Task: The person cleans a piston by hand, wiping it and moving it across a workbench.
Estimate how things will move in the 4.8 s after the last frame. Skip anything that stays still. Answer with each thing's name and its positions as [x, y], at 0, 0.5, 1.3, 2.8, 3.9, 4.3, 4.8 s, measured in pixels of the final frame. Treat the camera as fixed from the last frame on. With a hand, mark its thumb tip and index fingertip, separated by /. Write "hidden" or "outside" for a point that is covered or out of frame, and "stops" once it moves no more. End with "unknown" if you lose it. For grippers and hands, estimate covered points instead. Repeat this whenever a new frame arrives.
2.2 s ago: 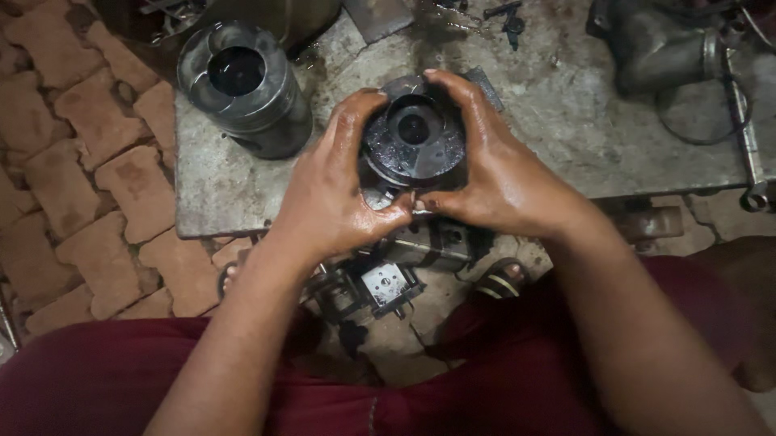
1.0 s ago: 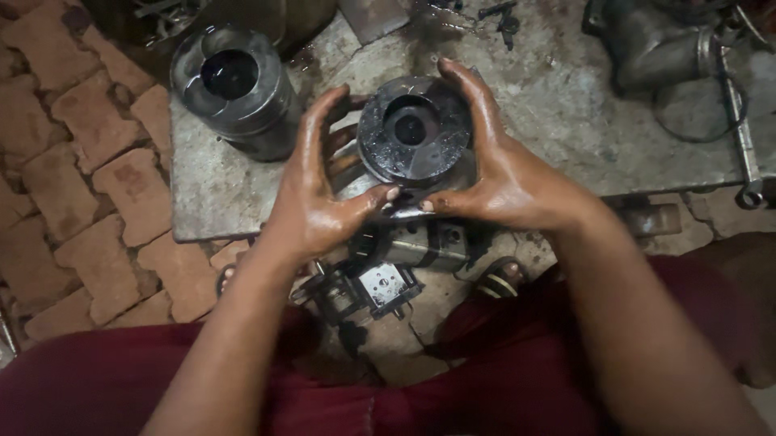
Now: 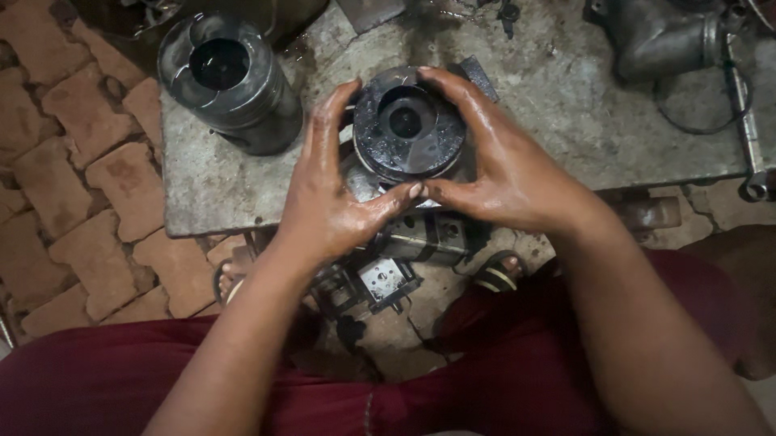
left hand: [420, 195]/[351, 84] [414, 196]/[367, 81] [429, 195]/[373, 85] [419, 193]/[368, 86] [394, 193]/[389, 116] [392, 190]/[392, 114] [399, 194]/[355, 78]
right hand: [412, 198]/[423, 73] [428, 192]/[433, 78] [432, 198]/[433, 84] [413, 200]/[438, 75] [412, 200]/[419, 114] [411, 194]/[420, 116] [403, 205]/[430, 80]

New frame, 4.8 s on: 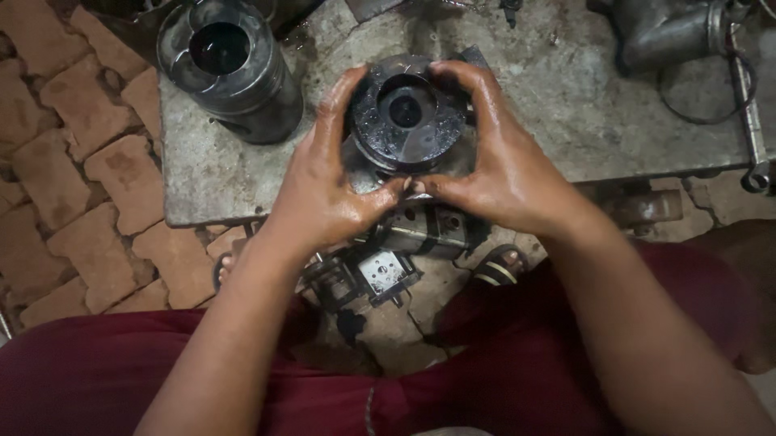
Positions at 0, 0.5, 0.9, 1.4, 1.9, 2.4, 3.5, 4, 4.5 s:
left hand: [403, 184]/[361, 65] [405, 188]/[367, 68] [408, 185]/[384, 79] [408, 188]/[372, 74] [420, 189]/[370, 63] [411, 184]/[387, 72] [398, 178]/[395, 96] [406, 174]/[391, 97] [398, 179]/[387, 103]
right hand: [407, 195]/[435, 68] [418, 207]/[435, 73] [423, 191]/[432, 88] [427, 188]/[455, 78] [415, 188]/[462, 78] [419, 181]/[450, 88] [420, 172]/[440, 103] [423, 175]/[443, 107] [422, 183]/[440, 98]

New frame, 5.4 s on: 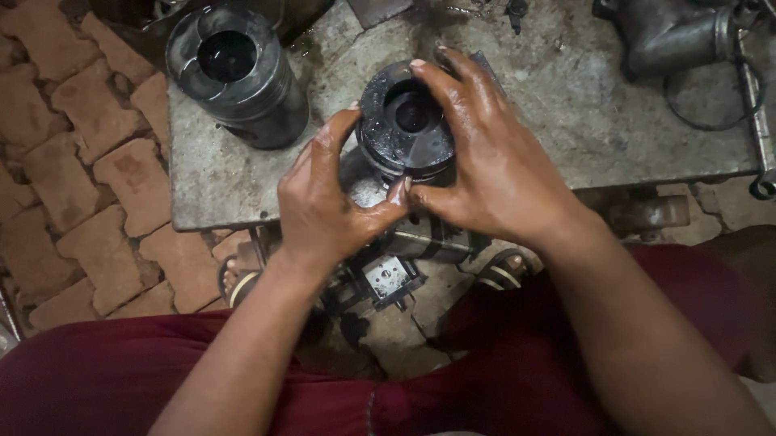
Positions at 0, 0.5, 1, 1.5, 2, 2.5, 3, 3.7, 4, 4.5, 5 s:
left hand: [414, 180]/[352, 111] [405, 183]/[366, 99] [412, 180]/[371, 101] [408, 176]/[367, 92] [412, 168]/[369, 92] [420, 168]/[364, 91] [427, 175]/[367, 101] [416, 165]/[367, 102] [416, 171]/[368, 104] [407, 168]/[366, 106] [404, 171]/[368, 99]
right hand: [409, 197]/[424, 65] [423, 187]/[447, 86] [421, 180]/[478, 88] [411, 174]/[486, 71] [412, 167]/[460, 74] [413, 169]/[454, 83] [417, 166]/[456, 83] [414, 161]/[448, 85] [413, 162]/[456, 87] [416, 166]/[445, 93] [430, 180]/[454, 85]

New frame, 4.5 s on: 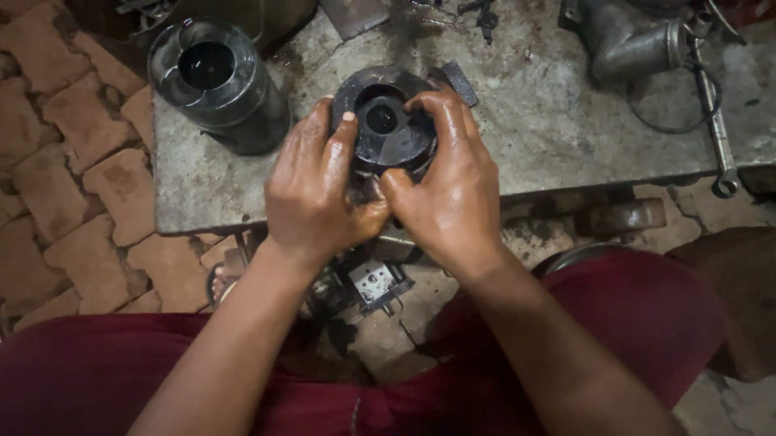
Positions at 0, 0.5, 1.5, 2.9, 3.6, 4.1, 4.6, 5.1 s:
dark oily piston with rings: [384, 128] [389, 125] [385, 143] [389, 194] [377, 192] stops
left hand: [386, 172]/[345, 114] [384, 175]/[346, 107] [388, 195]/[335, 102] [364, 154]/[360, 139] [354, 144]/[347, 140] [356, 150]/[348, 141] stops
right hand: [394, 170]/[418, 101] [407, 183]/[426, 93] [393, 205]/[390, 62] [389, 255]/[441, 137] [399, 248]/[407, 159] [401, 236]/[411, 164] [407, 244]/[410, 165] [401, 237]/[417, 162]

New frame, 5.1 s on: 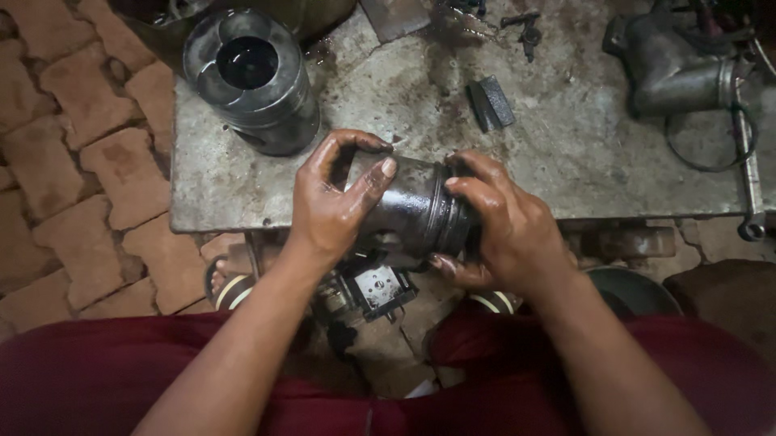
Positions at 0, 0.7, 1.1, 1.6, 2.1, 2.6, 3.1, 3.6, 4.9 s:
dark oily piston with rings: [410, 207] [414, 216] [412, 214] [415, 207] [403, 205] [391, 196] [377, 187] [376, 192] [383, 183]
left hand: [390, 165]/[376, 150] [379, 168]/[376, 148] [374, 155]/[376, 143] [372, 168]/[379, 142] [364, 167]/[358, 124] [356, 157]/[338, 125] [356, 151]/[326, 122] [360, 162]/[326, 119] [306, 145]/[324, 123]
right hand: [428, 252]/[457, 179] [419, 274]/[450, 169] [410, 273]/[452, 164] [427, 259]/[469, 149] [428, 275]/[470, 148] [407, 259]/[442, 173] [412, 251]/[438, 177] [413, 251]/[447, 190] [427, 276]/[482, 135]

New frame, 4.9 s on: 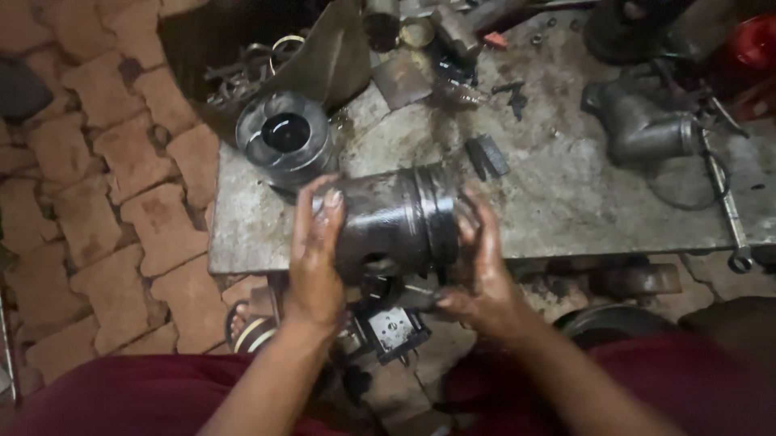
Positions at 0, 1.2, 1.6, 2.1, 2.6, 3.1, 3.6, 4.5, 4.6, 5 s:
dark oily piston with rings: [394, 224] [431, 212] [433, 213] [438, 214] [438, 218] [441, 218] [439, 219] [450, 216] stops
left hand: [331, 195]/[344, 177] [414, 242]/[399, 175] [420, 247]/[407, 176] [407, 250]/[415, 184] [403, 240]/[409, 182] [402, 230]/[395, 176] [397, 227]/[398, 176] [418, 226]/[407, 172] [412, 224]/[402, 170] [418, 217]/[393, 170]
right hand: [435, 302]/[474, 181] [402, 257]/[478, 162] [403, 258]/[480, 171] [409, 259]/[484, 172] [412, 262]/[485, 176] [416, 269]/[488, 179] [418, 267]/[486, 178] [439, 266]/[506, 162] [441, 265]/[504, 161] [443, 264]/[499, 164]

